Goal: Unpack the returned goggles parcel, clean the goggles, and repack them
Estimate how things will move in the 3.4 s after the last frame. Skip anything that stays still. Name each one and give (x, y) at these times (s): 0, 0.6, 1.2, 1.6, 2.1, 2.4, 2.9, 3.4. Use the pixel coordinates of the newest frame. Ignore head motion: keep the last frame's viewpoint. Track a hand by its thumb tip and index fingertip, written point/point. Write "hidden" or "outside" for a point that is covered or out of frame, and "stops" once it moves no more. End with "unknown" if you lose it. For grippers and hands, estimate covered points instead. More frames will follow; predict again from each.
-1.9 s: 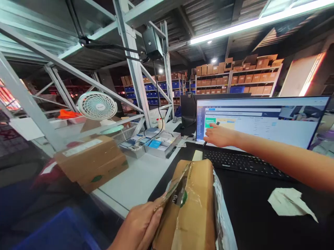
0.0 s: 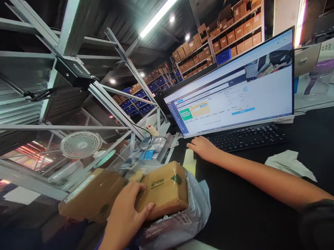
brown cardboard parcel box: (161, 192) (161, 197) (161, 196) (160, 199) (159, 201) (155, 205) (149, 201) (156, 208)
grey plastic mailer bag: (180, 222) (181, 230) stops
black utility knife: (173, 165) (165, 159) stops
left hand: (147, 200)/(143, 191) (147, 192)/(138, 195) (145, 193)/(138, 196) (146, 197)/(139, 197) (136, 208)/(127, 193) (122, 199)/(120, 197) (109, 242)/(110, 231) (146, 243)/(136, 232)
right hand: (192, 147)/(189, 150) (164, 166)/(166, 169) (164, 165)/(169, 169) (164, 166)/(167, 169) (165, 165)/(169, 169) (166, 166)/(169, 170) (165, 163)/(170, 168) (166, 163)/(170, 169)

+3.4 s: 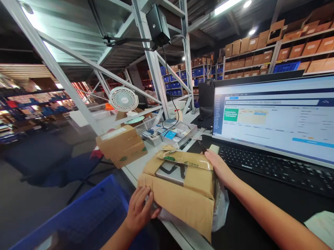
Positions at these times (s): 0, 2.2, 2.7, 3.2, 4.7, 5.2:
brown cardboard parcel box: (178, 186) hidden hidden (172, 185) (183, 219) (192, 199)
right hand: (204, 152)/(202, 159) (322, 156)/(319, 152) (328, 170)/(328, 163) (182, 185)/(180, 178) unknown

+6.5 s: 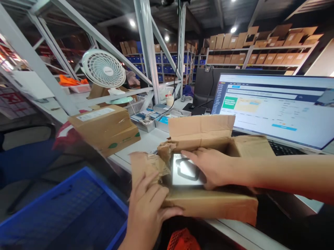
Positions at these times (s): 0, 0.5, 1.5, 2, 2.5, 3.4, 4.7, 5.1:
brown cardboard parcel box: (201, 174) (199, 144) (148, 135) (129, 132) (182, 113) stops
grey plastic mailer bag: hidden (148, 127) (151, 145) (152, 152) (174, 133) stops
silver box with goggles print: hidden hidden (293, 185) (293, 185) (293, 185) (269, 171) (270, 178) outside
silver box with goggles print: (190, 170) (194, 153) (278, 104) (211, 158) (191, 159) (183, 148) stops
left hand: (182, 209)/(167, 195) (176, 177)/(162, 180) unknown
right hand: (207, 184)/(182, 152) (212, 165)/(195, 142) (294, 112)/(302, 65) (230, 166)/(206, 143) (203, 154)/(190, 154) (287, 192)/(275, 178) (311, 205)/(300, 164) (321, 208)/outside

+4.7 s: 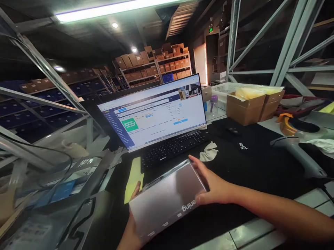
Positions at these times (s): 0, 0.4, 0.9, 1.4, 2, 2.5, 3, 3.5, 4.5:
silver box with goggles print: (168, 200) (184, 183) (159, 193) (170, 186) (163, 191) (177, 188) (186, 192) (171, 197) (127, 197)
silver and red inner box tray: hidden hidden hidden hidden hidden (203, 173) (220, 173) (214, 173) (207, 175)
left hand: (159, 228)/(137, 187) (165, 240)/(146, 179) (129, 188)/(121, 174) (149, 205)/(150, 181) (150, 217)/(131, 189) (162, 218)/(148, 186) (169, 219)/(157, 186) (153, 220)/(144, 189) (132, 206)/(108, 176)
right hand: (195, 205)/(190, 157) (198, 206)/(180, 159) (194, 211)/(180, 160) (198, 190)/(194, 148) (194, 172)/(197, 176) (201, 174)/(210, 178) (221, 170)/(229, 175) (223, 168)/(233, 170) (232, 181)/(217, 148)

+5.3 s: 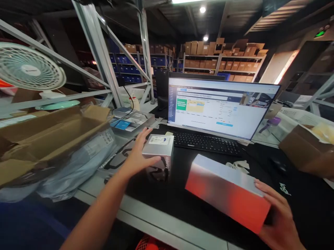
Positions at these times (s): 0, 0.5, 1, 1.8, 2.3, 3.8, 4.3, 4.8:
silver box with goggles print: (158, 158) (163, 149) (160, 151) (160, 151) (153, 156) (154, 149) stops
silver and red inner box tray: (229, 192) (202, 205) (206, 202) (206, 202) (206, 202) (216, 184) (210, 153) (212, 150)
small white printed card: hidden (219, 185) (200, 207) (200, 207) (200, 207) (203, 185) hidden hidden
black goggles case: hidden hidden hidden hidden hidden (252, 177) (261, 163) (201, 169)
left hand: (159, 155)/(151, 131) (173, 154)/(152, 138) (167, 181)/(149, 163) (172, 166)/(146, 144) (148, 157)/(132, 141) (194, 192)/(190, 192) (197, 164)/(201, 160) (205, 179)/(202, 162)
right hand: (247, 211)/(261, 196) (225, 238)/(213, 240) (242, 224)/(234, 216) (230, 172)/(229, 165) (236, 198)/(234, 171) (243, 182)/(248, 163) (255, 174)/(285, 162) (218, 207)/(207, 203)

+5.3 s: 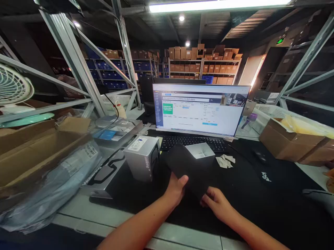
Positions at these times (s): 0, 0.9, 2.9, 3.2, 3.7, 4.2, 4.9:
black goggles case: (188, 172) (203, 179) (209, 174) (213, 183) (213, 183) hidden hidden
grey drawstring goggles pouch: hidden hidden hidden (222, 149) (213, 170) (199, 176) (186, 167)
left hand: (187, 176)/(186, 160) (204, 193)/(196, 164) (205, 199)/(206, 201) (205, 204)/(194, 213) (211, 232)/(213, 224) (186, 181)/(189, 171) (183, 178)/(179, 171)
right hand: (200, 194)/(203, 202) (218, 184)/(225, 202) unknown

